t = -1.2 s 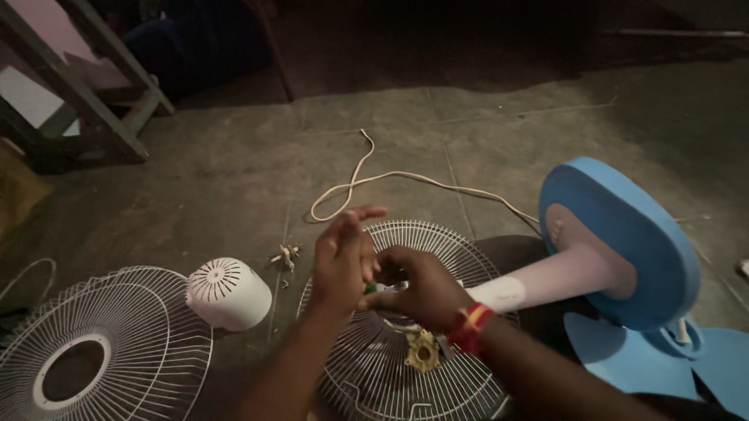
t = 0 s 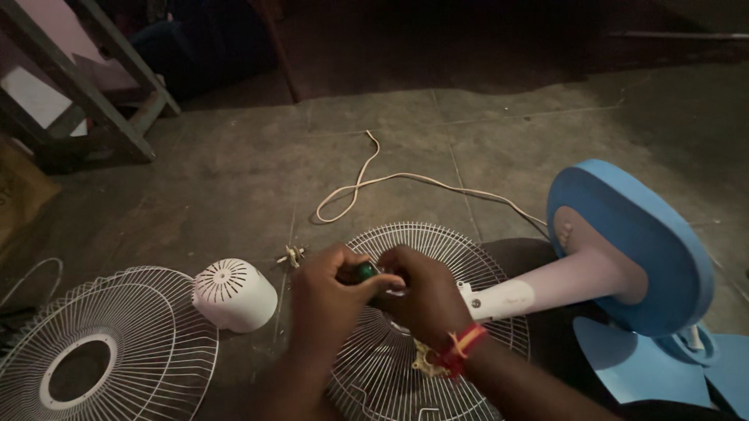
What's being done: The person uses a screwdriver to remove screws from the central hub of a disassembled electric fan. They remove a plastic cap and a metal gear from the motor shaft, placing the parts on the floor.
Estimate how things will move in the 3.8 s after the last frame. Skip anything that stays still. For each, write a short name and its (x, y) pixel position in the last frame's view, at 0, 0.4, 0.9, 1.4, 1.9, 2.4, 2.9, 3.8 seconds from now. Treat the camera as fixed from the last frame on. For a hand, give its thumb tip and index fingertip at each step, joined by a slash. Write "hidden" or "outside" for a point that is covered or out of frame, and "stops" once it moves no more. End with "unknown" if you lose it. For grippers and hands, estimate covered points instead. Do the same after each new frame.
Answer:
green-handled screwdriver: (367, 274) (379, 281) (366, 271) (378, 277) (375, 275) (372, 265) (372, 265) (383, 261)
left hand: (398, 282)/(362, 273) (381, 267)/(393, 250) (396, 280)/(354, 268) (371, 263)/(375, 244) (380, 263)/(377, 253) (389, 273)/(364, 257) (375, 262)/(356, 259) (385, 270)/(372, 241)
right hand: (370, 301)/(378, 281) (385, 298)/(378, 275) (371, 299)/(369, 264) (380, 283)/(382, 241) (372, 284)/(380, 247) (376, 286)/(381, 246) (369, 279)/(376, 244) (382, 286)/(378, 224)

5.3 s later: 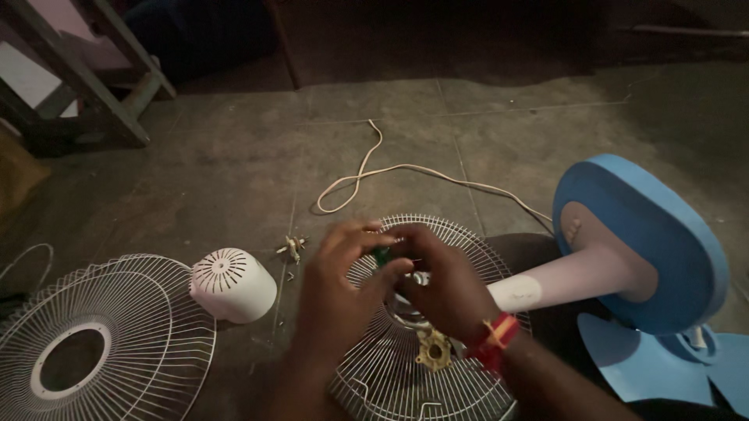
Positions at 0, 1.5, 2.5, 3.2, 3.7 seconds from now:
green-handled screwdriver: (383, 258) (392, 260) (530, 254) (520, 262) (515, 263)
left hand: (405, 267)/(387, 241) (406, 274)/(383, 248) (420, 309)/(396, 258) (395, 307)/(389, 311) (383, 300)/(388, 308)
right hand: (389, 283)/(388, 238) (387, 293)/(391, 242) (547, 222)/(530, 216) (508, 236)/(489, 240) (504, 238)/(487, 241)

